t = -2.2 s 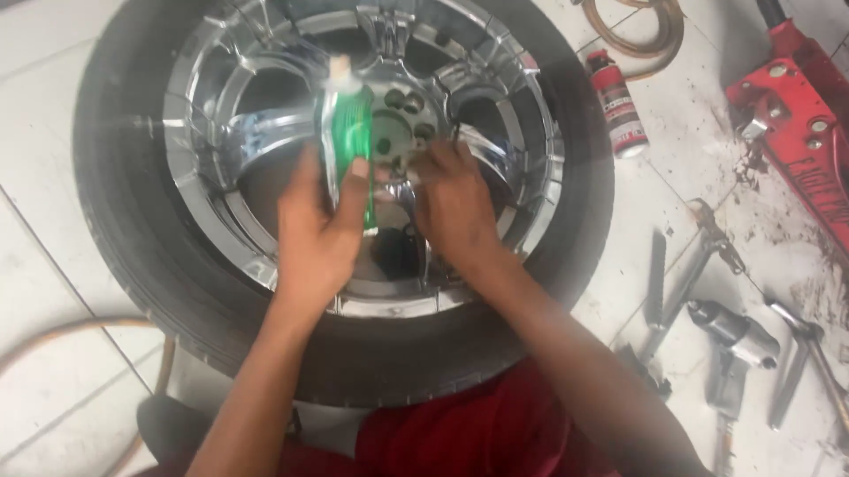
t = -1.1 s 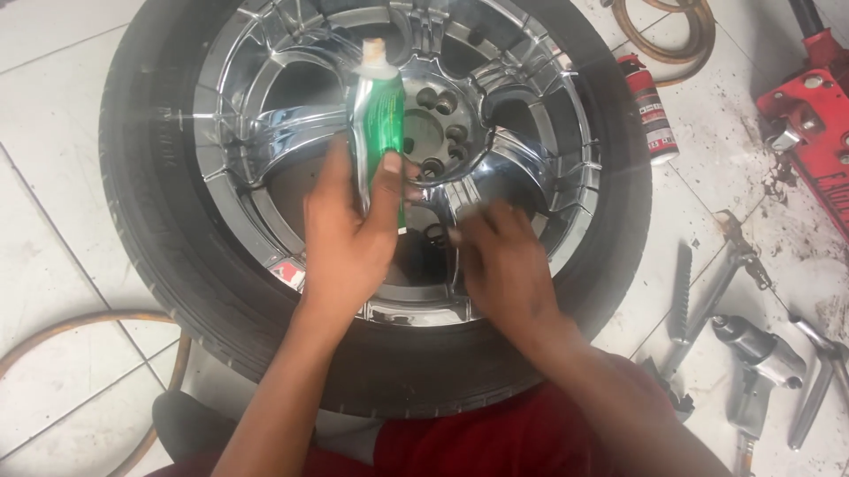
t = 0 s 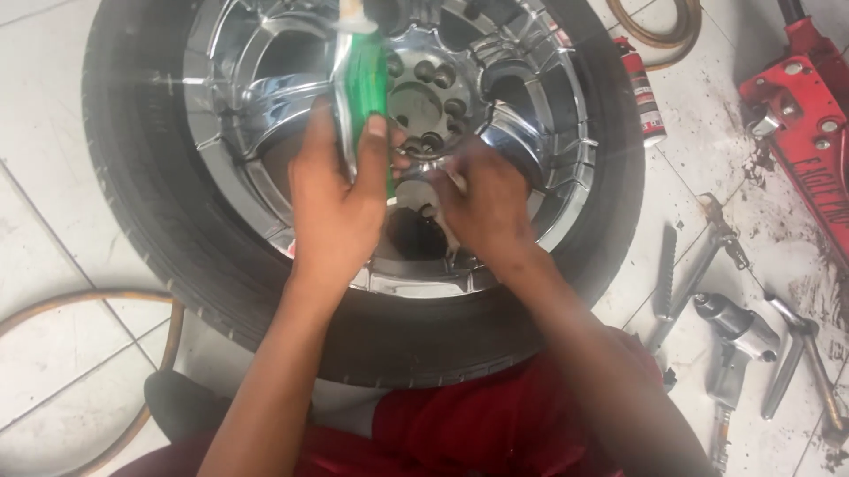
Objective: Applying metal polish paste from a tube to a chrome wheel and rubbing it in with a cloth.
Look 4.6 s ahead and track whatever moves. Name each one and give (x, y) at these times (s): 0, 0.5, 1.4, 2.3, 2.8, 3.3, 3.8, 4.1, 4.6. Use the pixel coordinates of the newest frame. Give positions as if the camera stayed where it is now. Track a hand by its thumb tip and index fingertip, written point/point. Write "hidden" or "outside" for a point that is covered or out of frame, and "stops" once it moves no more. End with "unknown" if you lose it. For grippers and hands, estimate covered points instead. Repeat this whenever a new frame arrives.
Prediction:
green and black polish tube: (361, 90) (363, 81) (369, 85) (374, 83) (374, 88) (376, 88) (372, 81) (371, 79) (379, 90)
crumpled beige cloth: (448, 192) (461, 229) (475, 247) (465, 237) (477, 234) (472, 180) (455, 156) (470, 239) (478, 234)
right hand: (433, 176)/(455, 172) (449, 222)/(466, 219) (477, 250)/(492, 242) (474, 220)/(490, 213) (490, 220)/(495, 204) (475, 177)/(480, 154) (462, 132)/(472, 122) (481, 209)/(503, 202) (479, 208)/(502, 188)

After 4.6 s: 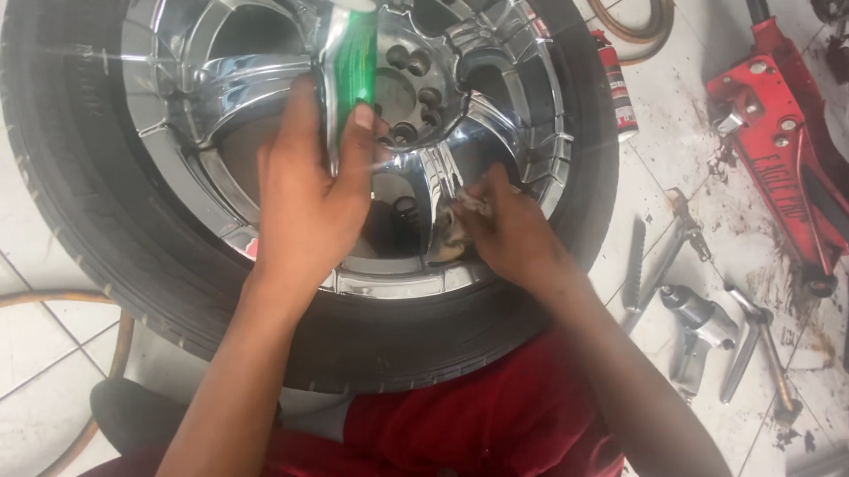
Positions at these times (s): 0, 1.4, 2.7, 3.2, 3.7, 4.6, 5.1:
green and black polish tube: (350, 72) (373, 81) (372, 74) (372, 77) (373, 75) (378, 92) (380, 94)
crumpled beige cloth: (456, 228) (424, 193) (451, 155) (440, 153) (427, 130) hidden hidden
left hand: (361, 109)/(357, 103) (382, 113)/(367, 102) (376, 115)/(354, 95) (374, 119)/(355, 96) (377, 120)/(359, 97) (380, 130)/(363, 112) (380, 133)/(362, 105)
right hand: (457, 202)/(481, 181) (435, 144)/(441, 131) (469, 164)/(453, 131) (436, 158)/(442, 133) (439, 142)/(429, 117) (446, 154)/(435, 136) (428, 157)/(423, 142)

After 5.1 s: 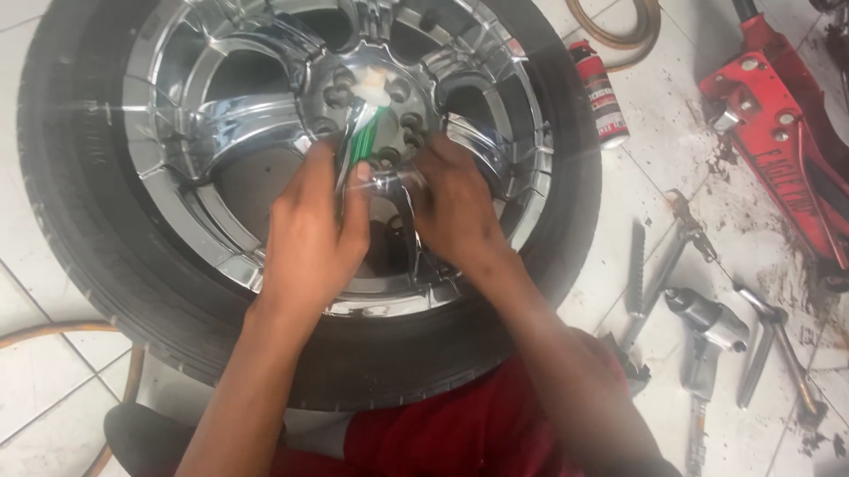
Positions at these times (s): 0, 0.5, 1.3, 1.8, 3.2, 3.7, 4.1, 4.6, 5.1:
green and black polish tube: (361, 134) (354, 127) (354, 127) (359, 133) (357, 150) (346, 148) (359, 146) (368, 139) (365, 148)
crumpled beige cloth: hidden (447, 182) (422, 167) (442, 237) (434, 268) (454, 253) (401, 269) (441, 260) (434, 225)
left hand: (362, 169)/(345, 144) (357, 167)/(339, 151) (354, 165)/(337, 145) (358, 169)/(338, 151) (369, 177)/(347, 187) (360, 172)/(340, 179) (367, 174)/(347, 175) (367, 170)/(349, 155) (375, 177)/(354, 179)
right hand: (416, 185)/(409, 171) (438, 178)/(447, 175) (431, 185)/(420, 161) (440, 240)/(444, 222) (440, 280)/(429, 270) (458, 261)/(445, 247) (399, 280)/(400, 258) (437, 261)/(441, 248) (428, 212)/(449, 210)

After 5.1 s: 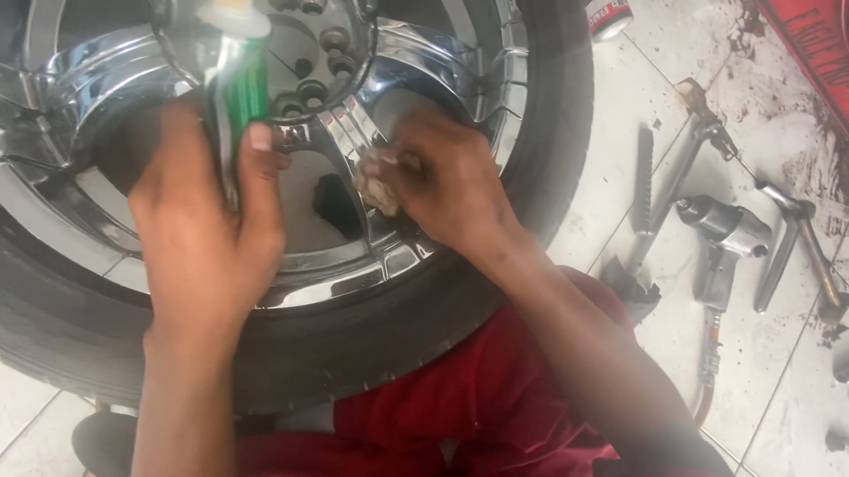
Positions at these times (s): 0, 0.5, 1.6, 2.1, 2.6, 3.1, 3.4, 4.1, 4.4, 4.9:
green and black polish tube: (239, 90) (227, 86) (239, 96) (243, 94) (235, 100) (244, 92) (286, 93) (339, 113) (369, 173) (376, 257)
crumpled beige cloth: (379, 180) (411, 207) (413, 211) (431, 197) (410, 160) (474, 165) (454, 200) (439, 230) (491, 251) (442, 248)
left hand: (262, 131)/(236, 137) (248, 131)/(223, 155) (256, 140)/(224, 133) (257, 142)/(226, 135) (253, 143)/(230, 148) (251, 139)/(222, 108) (266, 148)/(248, 115) (303, 181)/(288, 120) (329, 208)/(318, 157) (349, 270)/(384, 213)
right hand: (369, 164)/(396, 159) (399, 236)/(418, 143) (399, 234)/(397, 148) (423, 209)/(403, 151) (401, 152)/(385, 91) (474, 185)/(483, 134) (469, 214)/(444, 181) (440, 235)/(433, 215) (469, 264)/(486, 254) (397, 262)/(428, 182)

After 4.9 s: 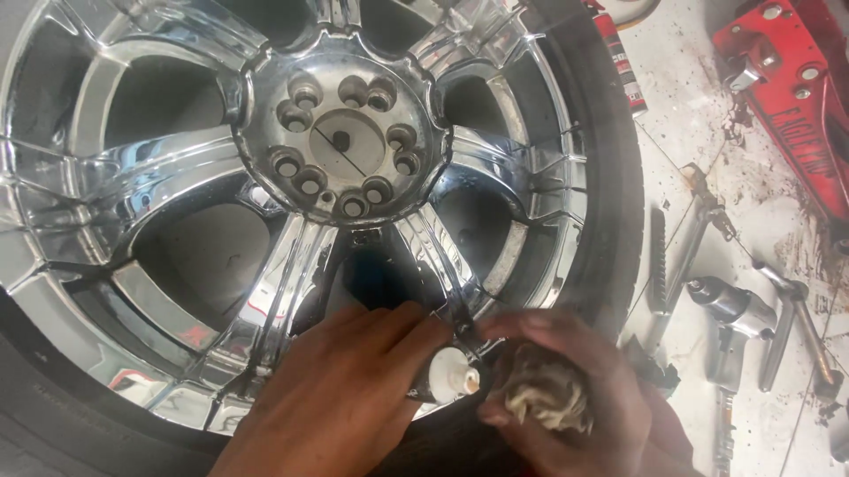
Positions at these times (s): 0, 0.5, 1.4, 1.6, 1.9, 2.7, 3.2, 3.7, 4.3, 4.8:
green and black polish tube: (432, 375) (446, 381) (446, 379) (446, 353) (389, 325) (448, 333) (459, 327) (467, 326) (465, 315) (460, 309)
crumpled beige cloth: (544, 395) (524, 402) (532, 418) (535, 426) (556, 406) hidden hidden hidden hidden hidden
left hand: (399, 390)/(441, 323) (431, 396)/(444, 362) (423, 392)/(451, 353) (424, 383)/(431, 342) (389, 360)/(376, 298) (434, 330)/(416, 313) (448, 328)/(423, 311) (454, 319)/(428, 304) (443, 300)/(431, 295) (436, 299)/(428, 296)
right hand: (476, 397)/(529, 319) (459, 405)/(491, 339) (469, 401)/(479, 385) (486, 443)/(511, 370) (580, 450)/(511, 339) (547, 356)/(510, 288) (491, 423)/(474, 300) (530, 318)/(509, 274) (524, 308)/(507, 262) (529, 271)/(531, 250)

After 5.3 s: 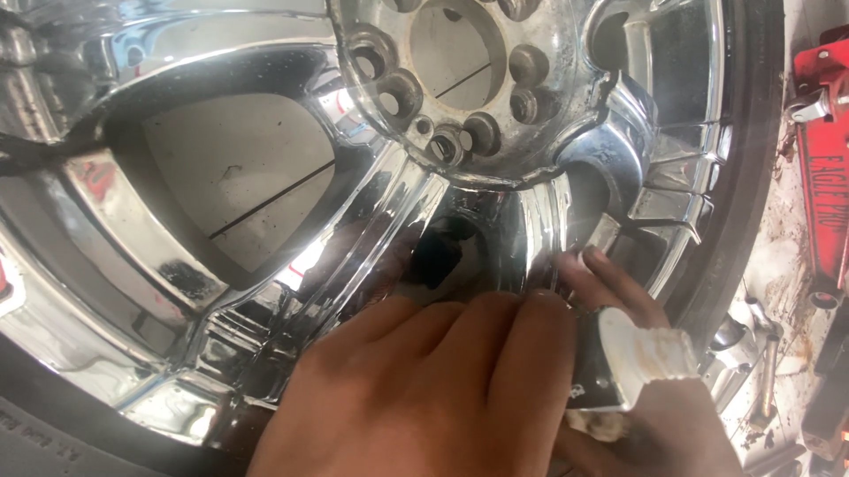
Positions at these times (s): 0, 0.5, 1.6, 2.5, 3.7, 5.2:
green and black polish tube: (600, 362) (595, 357) (520, 375) (471, 403) (486, 383) (429, 268)
crumpled beige cloth: (600, 425) (592, 430) (615, 400) (580, 464) outside (580, 345)
left hand: (575, 349)/(528, 335) (570, 341)/(522, 329) (464, 395)/(486, 336) (429, 402)/(457, 370) (404, 389)/(437, 354) (331, 319)/(357, 236)
right hand: (540, 402)/(567, 262) (546, 352)/(554, 287) (567, 384)/(568, 343) (489, 437)/(547, 365) (562, 437)/(668, 410) outside/(518, 359)

